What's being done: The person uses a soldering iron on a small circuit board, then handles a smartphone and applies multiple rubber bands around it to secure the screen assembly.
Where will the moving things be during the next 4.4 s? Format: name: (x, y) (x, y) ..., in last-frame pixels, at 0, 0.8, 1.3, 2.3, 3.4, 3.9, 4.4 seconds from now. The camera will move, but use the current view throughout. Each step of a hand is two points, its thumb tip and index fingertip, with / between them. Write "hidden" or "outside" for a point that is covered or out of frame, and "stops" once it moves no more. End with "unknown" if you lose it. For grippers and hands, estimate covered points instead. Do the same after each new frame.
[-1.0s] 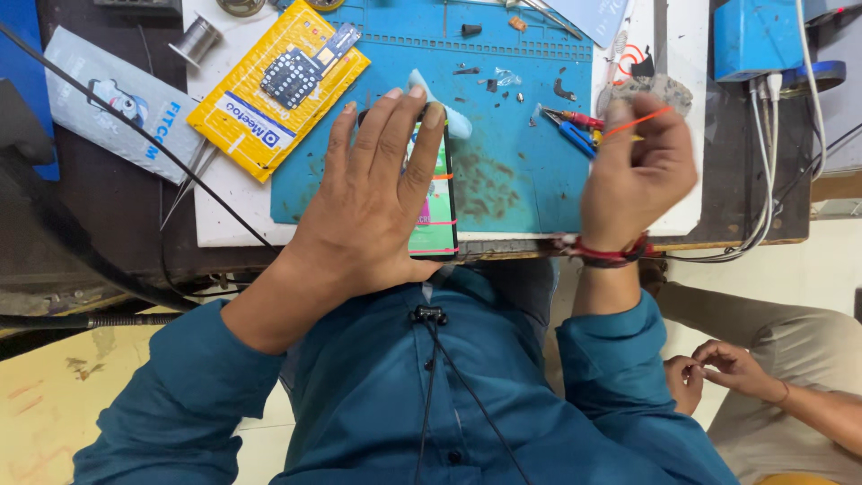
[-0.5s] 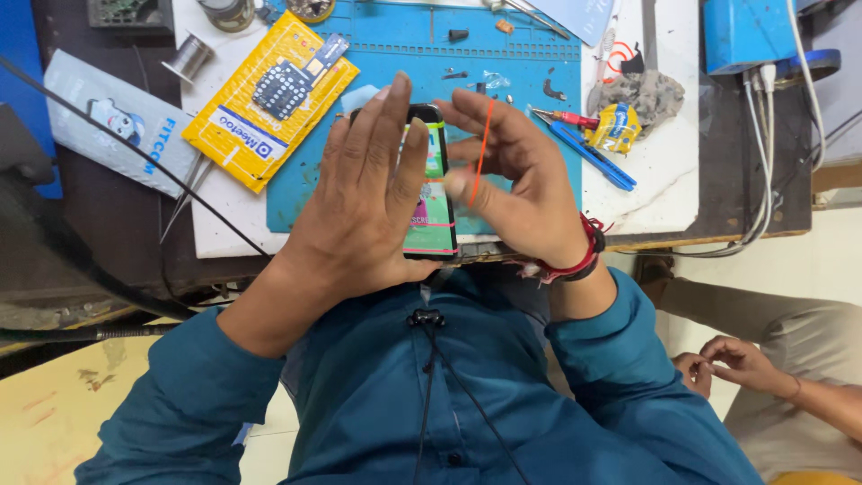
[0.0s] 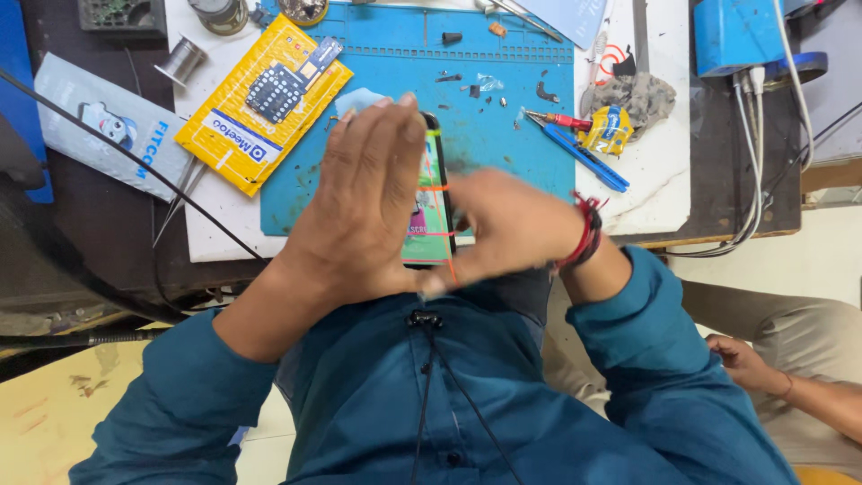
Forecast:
smartphone with green screen: (408, 189) (410, 146) (437, 254) (440, 230) (414, 166) (414, 166) (422, 166)
orange rubber band: (450, 249) (462, 203) (454, 274) (430, 202) (393, 163) (393, 163) hidden
orange rubber band: hidden hidden hidden hidden hidden (448, 283) (542, 233)
left hand: (459, 278)/(413, 116) (463, 260)/(330, 30) (449, 337)/(472, 183) (384, 216)/(409, 211) (415, 268)/(394, 202) (394, 228)/(391, 225) (449, 252)/(418, 88)
right hand: (436, 291)/(415, 213) (453, 264)/(464, 181) (453, 238)/(450, 184) (522, 183)/(517, 168) (470, 199)/(464, 182) (497, 322)/(493, 337) (484, 272)/(572, 168)

